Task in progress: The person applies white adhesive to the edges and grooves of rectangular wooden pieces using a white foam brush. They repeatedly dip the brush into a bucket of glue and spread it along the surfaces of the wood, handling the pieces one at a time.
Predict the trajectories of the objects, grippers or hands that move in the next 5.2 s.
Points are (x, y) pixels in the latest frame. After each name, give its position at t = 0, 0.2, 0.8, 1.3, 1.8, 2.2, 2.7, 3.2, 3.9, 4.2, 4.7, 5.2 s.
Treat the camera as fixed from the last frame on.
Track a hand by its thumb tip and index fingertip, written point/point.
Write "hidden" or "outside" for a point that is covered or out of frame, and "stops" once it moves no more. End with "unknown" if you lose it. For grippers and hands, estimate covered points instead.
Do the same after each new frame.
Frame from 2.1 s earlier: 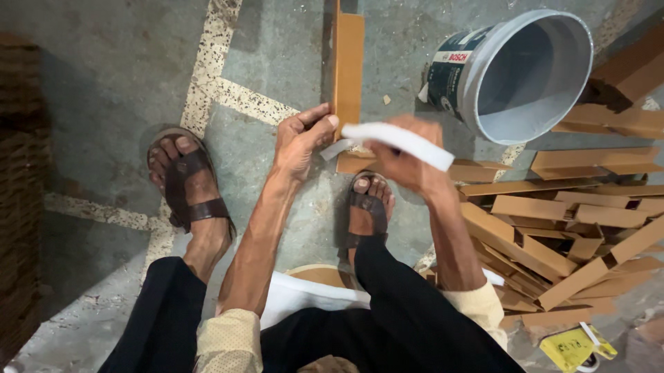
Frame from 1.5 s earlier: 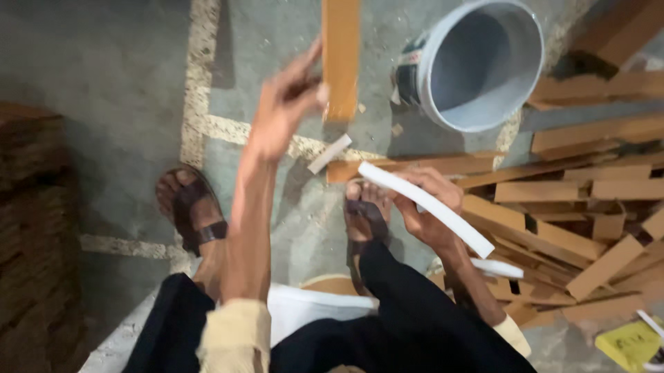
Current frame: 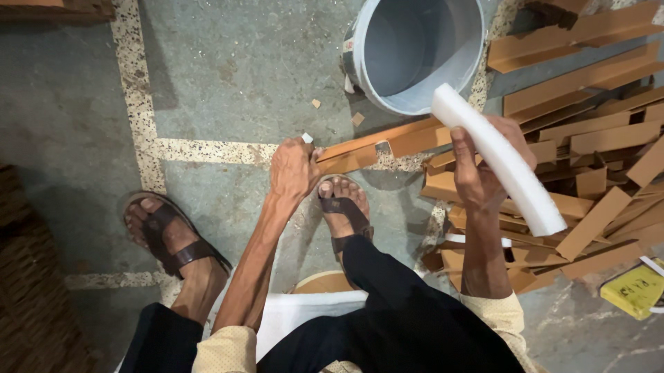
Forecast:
white foam strip brush: (502, 155) (510, 121) (422, 12) (527, 10) (551, 38) (536, 46) (524, 52) (551, 51) (434, 128) (555, 55) (431, 114) (503, 2)
brown notched angle piece: (384, 141) (387, 151) (301, 135) (271, 102) (299, 108) (288, 112) (332, 84) (347, 98) (339, 102) (333, 100) stops
left hand: (318, 154)/(311, 157) (318, 170)/(311, 161) (203, 145)/(203, 148) (295, 110)/(258, 63) (276, 93)/(302, 79) (319, 178)/(336, 140) (319, 205)/(326, 159) (326, 209)/(338, 175) (319, 212)/(322, 162) (314, 213)/(320, 169) (310, 211)/(312, 164) (310, 216)/(319, 173)
right hand: (456, 131)/(475, 124) (461, 97)/(484, 87) (411, 50)/(418, 32) (502, 31)/(496, 50) (546, 43)/(534, 45) (532, 52)/(522, 58) (517, 60)/(508, 66) (533, 67)/(522, 66) (375, 126)/(389, 110) (485, 36)/(483, 31) (370, 106)/(377, 98) (431, 12)/outside

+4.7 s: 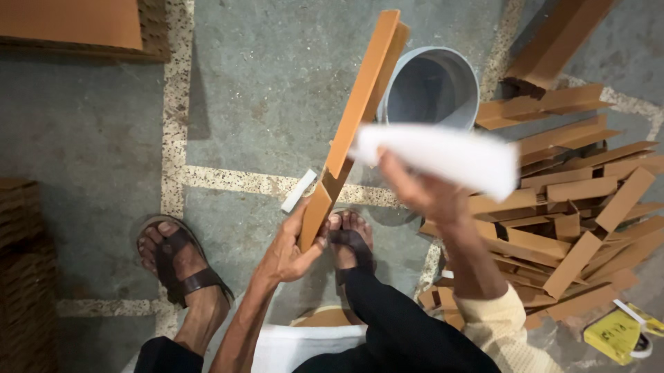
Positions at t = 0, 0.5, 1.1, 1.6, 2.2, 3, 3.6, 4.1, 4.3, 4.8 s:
white foam strip brush: (436, 155) (491, 73) (521, 50) (614, 27) (605, 30) (437, 94) (415, 89) (494, 67) (507, 65) (491, 39)
brown notched angle piece: (350, 140) (351, 142) (368, 112) (402, 82) (345, 30) (357, 83) (330, 34) (323, 60) (321, 81) (334, 85)
left hand: (319, 241)/(323, 197) (321, 245)/(330, 205) (338, 216)/(345, 170) (349, 172)/(369, 110) (318, 114)/(314, 67) (334, 171)/(331, 135) (308, 84)/(299, 81) (288, 102)/(306, 115) (288, 142)/(308, 152) (313, 186)/(306, 145)
right hand: (383, 147)/(390, 141) (435, 77)/(438, 64) (463, 53)/(463, 42) (550, 15)/(553, 9) (530, 6)/(522, 19) (387, 88)/(385, 76) (410, 88)/(415, 80) (461, 85)/(463, 80) (477, 81)/(468, 79) (442, 50)/(439, 51)

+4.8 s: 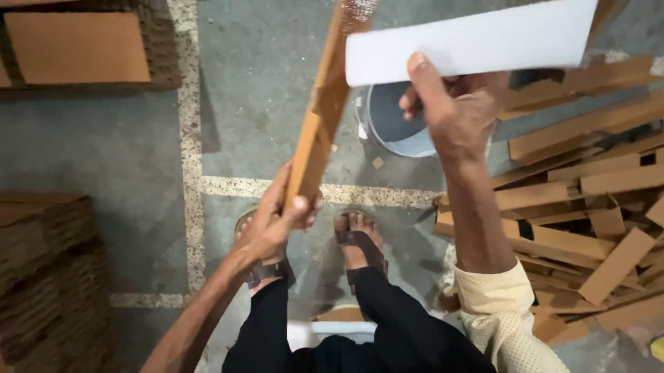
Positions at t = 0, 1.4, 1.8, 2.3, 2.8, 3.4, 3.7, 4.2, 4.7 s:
white foam strip brush: (470, 44) (301, 63) (298, 101) (309, 83) (342, 105) (385, 118) (330, 102) (457, 67) (487, 50)
brown notched angle piece: (327, 98) (274, 124) (266, 171) (285, 147) (309, 147) (315, 98) (316, 78) (306, 82) (305, 76)
left hand: (308, 196)/(306, 156) (224, 197)/(242, 189) (235, 200)/(249, 200) (252, 216)/(267, 198) (291, 219)/(296, 205) (303, 175)/(306, 156) (310, 159)/(308, 141) (289, 167)/(298, 144) (283, 170)/(300, 148)
right hand: (420, 60)/(420, 59) (296, 68)/(304, 65) (286, 138)/(291, 129) (303, 101)/(307, 97) (327, 129)/(325, 123) (348, 149)/(352, 144) (321, 128)/(325, 124) (426, 89)/(439, 62) (451, 80)/(462, 72)

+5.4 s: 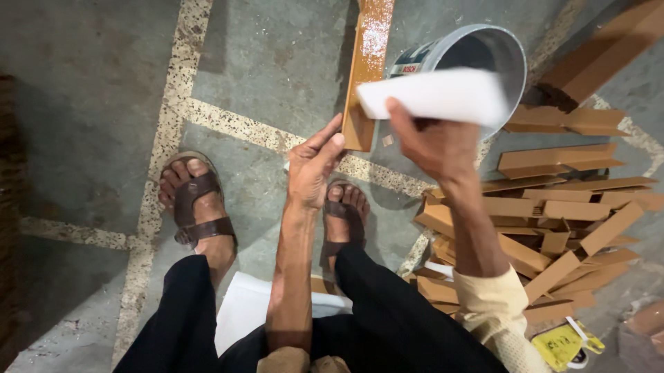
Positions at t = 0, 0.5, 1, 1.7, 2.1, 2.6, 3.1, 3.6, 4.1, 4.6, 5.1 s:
white foam strip brush: (434, 97) (443, 110) (415, 120) (423, 89) (412, 130) (393, 131) (517, 135) (495, 87) (555, 75) (559, 91) (520, 102)
brown notched angle piece: (369, 52) (371, 54) (367, 54) (355, 58) (342, 63) (342, 60) (328, 38) (288, 24) (298, 5) (326, 93) (306, 104)
left hand: (340, 139)/(341, 116) (342, 130)/(343, 110) (340, 122)/(342, 104) (331, 132)/(328, 110) (314, 130)/(313, 111) (317, 135)/(311, 114) (274, 127)/(282, 111) (193, 136)/(195, 101) (269, 111)/(178, 71) (255, 131)/(183, 64) (242, 126)/(222, 102)
right hand: (393, 101)/(401, 88) (398, 123)/(403, 110) (379, 135)/(391, 116) (381, 92)/(385, 85) (368, 143)/(371, 129) (359, 142)/(363, 126) (461, 127)/(472, 103) (474, 85)/(483, 74) (518, 90)/(524, 89) (538, 102)/(527, 107) (507, 117)/(497, 128)

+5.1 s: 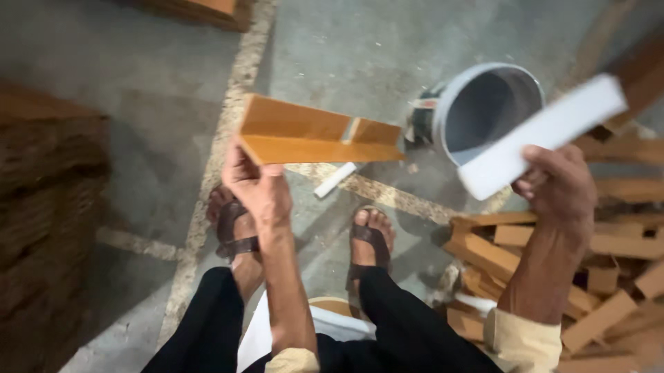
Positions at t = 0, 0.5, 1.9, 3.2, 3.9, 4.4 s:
white foam strip brush: (543, 135) (377, 211) (432, 211) (420, 234) (445, 218) (466, 226)
brown notched angle piece: (332, 137) (329, 141) (345, 159) (354, 152) (345, 163) (346, 154)
left hand: (276, 157)/(261, 136) (320, 175)/(282, 134) (346, 185)/(315, 134) (355, 188)/(321, 139) (345, 190)/(319, 140) (342, 186)/(315, 136)
right hand: (530, 149)/(520, 159) (347, 192)/(360, 163) (401, 171)/(408, 159) (385, 197)/(397, 178) (405, 183)/(413, 170) (415, 193)/(423, 180)

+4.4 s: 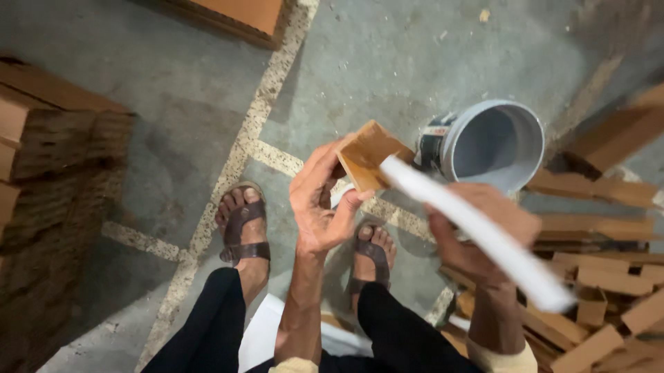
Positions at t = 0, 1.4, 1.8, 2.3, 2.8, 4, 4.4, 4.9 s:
white foam strip brush: (477, 228) (475, 240) (452, 223) (432, 201) (408, 138) hidden (343, 82) (346, 98)
brown notched angle piece: (373, 159) (372, 155) (373, 152) (375, 137) (366, 138) (344, 140) (342, 145) (342, 146)
left hand: (367, 187)/(347, 140) (367, 183)/(345, 136) (367, 178)/(348, 134) (365, 158)/(369, 151) (349, 142)/(365, 154) (337, 188)/(348, 184) stops
right hand: (432, 197)/(440, 186) (429, 198)/(439, 179) (413, 192)/(419, 174) (409, 183)/(410, 174) (380, 147)/(386, 144) unknown

